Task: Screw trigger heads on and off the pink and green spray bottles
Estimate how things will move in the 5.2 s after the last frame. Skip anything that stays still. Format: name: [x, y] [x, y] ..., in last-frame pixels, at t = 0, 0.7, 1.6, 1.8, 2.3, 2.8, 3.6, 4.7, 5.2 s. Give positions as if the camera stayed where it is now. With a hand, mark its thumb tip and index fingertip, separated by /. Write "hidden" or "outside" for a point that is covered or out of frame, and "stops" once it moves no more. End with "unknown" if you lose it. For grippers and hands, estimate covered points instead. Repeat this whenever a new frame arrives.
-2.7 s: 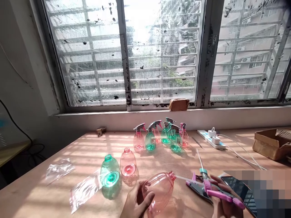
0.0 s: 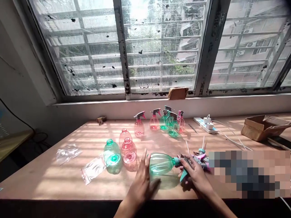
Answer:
green translucent bottle: [161, 164] [160, 170] [163, 164] [164, 165] [153, 158] [151, 157] [144, 145] [142, 141] [142, 141]
teal and gray trigger head: [183, 167] [184, 172] [187, 168] [187, 165] [210, 157] [188, 156] [180, 151] hidden [177, 149]
green translucent bottle: [173, 128] [173, 128] [173, 128] [173, 128] [173, 128] [173, 128] [173, 128] [165, 149] [157, 153]
teal and gray trigger head: [173, 116] [173, 116] [173, 116] [173, 116] [173, 116] [173, 116] [173, 116] [182, 142] [178, 161]
left hand: [156, 176]/[150, 154] [147, 164]/[148, 157] [156, 175]/[154, 157] [158, 175]/[153, 155] [151, 166]/[143, 154] [149, 168]/[141, 151] [158, 175]/[152, 156] [159, 177]/[156, 160] [156, 173]/[148, 153]
right hand: [181, 157]/[179, 157] [180, 167]/[176, 167] [181, 160]/[178, 164] [183, 159]/[180, 161] [211, 157]/[212, 151] [194, 165]/[182, 156] [174, 168]/[173, 156] [179, 141]/[180, 141] [175, 155]/[172, 156]

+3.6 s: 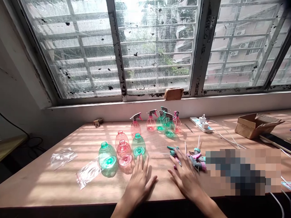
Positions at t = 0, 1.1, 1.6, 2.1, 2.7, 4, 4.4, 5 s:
teal and gray trigger head: [174, 152] hidden [168, 150] stops
green translucent bottle: [169, 129] [160, 151] [153, 154] [158, 168] [159, 171] stops
teal and gray trigger head: [169, 116] [176, 143] [173, 162] [181, 167] [181, 169] hidden [181, 164] [180, 159]
left hand: [154, 177]/[149, 157] [155, 179]/[152, 162] [152, 174]/[145, 155] [153, 181]/[148, 158] [153, 179]/[149, 160] [151, 179]/[145, 156] [153, 181]/[149, 159] [153, 183]/[148, 161]
right hand: [171, 169]/[169, 157] [174, 142]/[176, 142] [170, 156]/[168, 157] [178, 155]/[176, 168] [178, 158]/[177, 173] unknown

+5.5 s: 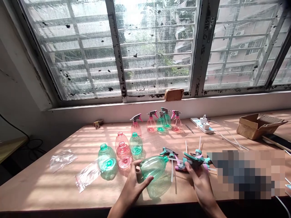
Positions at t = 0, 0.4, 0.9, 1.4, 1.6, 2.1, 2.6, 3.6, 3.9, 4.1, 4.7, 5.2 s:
pink translucent bottle: [124, 156] [124, 156] [124, 156] [124, 156] [124, 156] [124, 156] [115, 159] stops
green translucent bottle: [153, 168] [151, 164] [146, 164] [145, 160] [143, 155] [142, 156] [131, 152] stops
teal and gray trigger head: [193, 160] [194, 170] [175, 163] [176, 167] stops
pink translucent bottle: [136, 128] [136, 128] [136, 128] [136, 128] [136, 128] [136, 128] [136, 128] [150, 135] [156, 152] [156, 166] [157, 174] [159, 176]
pink and gray trigger head: [136, 117] [136, 117] [136, 117] [136, 117] [136, 117] [136, 117] [136, 117] [159, 132] [180, 160] [178, 167] [182, 173] [184, 174]
green translucent bottle: [107, 160] [107, 160] [107, 160] [107, 160] [107, 160] [107, 160] [97, 164] stops
left hand: [150, 175]/[142, 163] [149, 174]/[142, 159] [148, 174]/[138, 157] [164, 203]/[165, 176] [162, 194]/[160, 169] [158, 191]/[160, 175] [157, 191]/[160, 184] [159, 192]/[159, 177] [154, 182]/[147, 158] [155, 185]/[147, 158] [154, 185]/[147, 162] [153, 183]/[147, 163]
right hand: [187, 162]/[187, 158] [192, 169]/[190, 163] [174, 169]/[175, 156] [174, 170]/[173, 157] [173, 171]/[172, 158] [153, 170]/[150, 157] [128, 172]/[131, 156] [158, 133]/[159, 131] [180, 161]/[179, 154] [179, 161]/[177, 156] [178, 163]/[173, 164] [182, 167]/[178, 162]

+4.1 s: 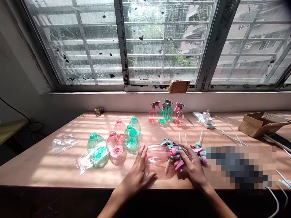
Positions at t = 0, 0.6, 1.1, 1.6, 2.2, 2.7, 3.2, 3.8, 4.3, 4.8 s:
pink translucent bottle: [157, 155] [157, 162] [159, 164] [158, 163] [159, 163] [154, 169] [148, 153] [145, 151] [140, 143] [138, 139]
pink and gray trigger head: [179, 157] [182, 162] [185, 163] [182, 162] [185, 161] [195, 155] [185, 151] [176, 146] [179, 148] [182, 150]
left hand: [154, 171]/[149, 147] [153, 172]/[147, 151] [153, 170]/[148, 152] [156, 175]/[151, 151] [155, 170]/[150, 152] [136, 152]/[146, 166] [149, 162]/[140, 147] [154, 174]/[161, 163] [154, 173]/[154, 157] [150, 169]/[148, 153]
right hand: [180, 152]/[178, 147] [179, 153]/[173, 154] [183, 158]/[178, 152] [179, 154]/[175, 153] [183, 155]/[180, 152] [195, 157]/[193, 153] [186, 154]/[181, 147] [175, 154]/[174, 144] [167, 130]/[167, 122] [160, 109]/[161, 106]

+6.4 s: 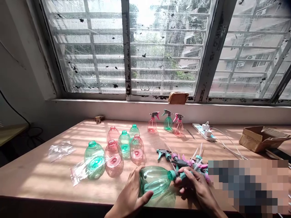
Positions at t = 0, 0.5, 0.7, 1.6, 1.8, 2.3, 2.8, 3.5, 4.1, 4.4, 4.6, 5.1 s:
green translucent bottle: [155, 182] [154, 181] [154, 182] [153, 180] [155, 170] [149, 174] [133, 165] [130, 155] stops
teal and gray trigger head: [181, 176] [180, 178] [181, 180] [180, 174] [179, 171] [177, 181] [197, 168] [180, 169] stops
pink translucent bottle: [178, 128] [178, 128] [178, 128] [178, 128] [178, 128] [178, 128] [178, 128] [178, 128] [178, 128] [180, 135] [168, 132] [160, 178]
pink and gray trigger head: [178, 117] [178, 117] [178, 117] [178, 117] [178, 117] [178, 117] [178, 117] [178, 117] [177, 117] [177, 123] [185, 127] [185, 176]
left hand: [151, 192]/[146, 166] [148, 181]/[147, 166] [145, 176]/[148, 170] [134, 171]/[148, 173] [141, 181]/[142, 161] [148, 183]/[143, 161] [136, 168]/[125, 154] [144, 179]/[144, 165] [147, 184]/[149, 170] [147, 186]/[149, 171] [150, 186]/[149, 165] [158, 197]/[147, 162]
right hand: [185, 169]/[179, 172] [188, 173]/[180, 179] [190, 176]/[181, 182] [185, 177]/[181, 169] [186, 172]/[181, 167] [185, 185]/[179, 178] [202, 164]/[202, 161] [178, 173]/[172, 167] [175, 117]/[176, 113] [175, 122]/[177, 122] [183, 127]/[182, 130] [183, 168]/[180, 173]

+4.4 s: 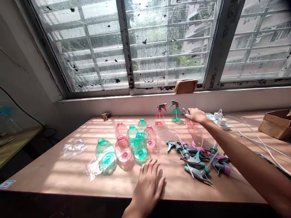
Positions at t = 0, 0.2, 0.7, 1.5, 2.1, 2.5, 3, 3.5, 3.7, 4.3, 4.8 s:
pink translucent bottle: [192, 125] [179, 123] [178, 172] [180, 180] [179, 172] [182, 170] [181, 172] [182, 172] [182, 178] [170, 169] [165, 159]
pink and gray trigger head: [187, 113] [198, 116] [204, 168] [207, 170] [208, 166] [209, 164] [209, 164] [211, 163] [210, 166] [226, 159] [228, 155]
left hand: [162, 178]/[162, 164] [165, 179]/[162, 158] [174, 189]/[160, 156] [178, 197]/[164, 164] [168, 183]/[158, 155] [168, 182]/[163, 158] [168, 184]/[161, 157] [167, 178]/[164, 157] [166, 170]/[167, 165] [151, 158]/[161, 169] [162, 167]/[153, 155]
right hand: [184, 112]/[187, 112] [195, 116]/[193, 119] [200, 160]/[195, 164] [204, 160]/[196, 166] [205, 165]/[197, 166] [207, 160]/[198, 162] [206, 160]/[197, 160] [208, 162]/[201, 164] [209, 164]/[202, 161] [225, 161]/[216, 151] [224, 161]/[223, 160]

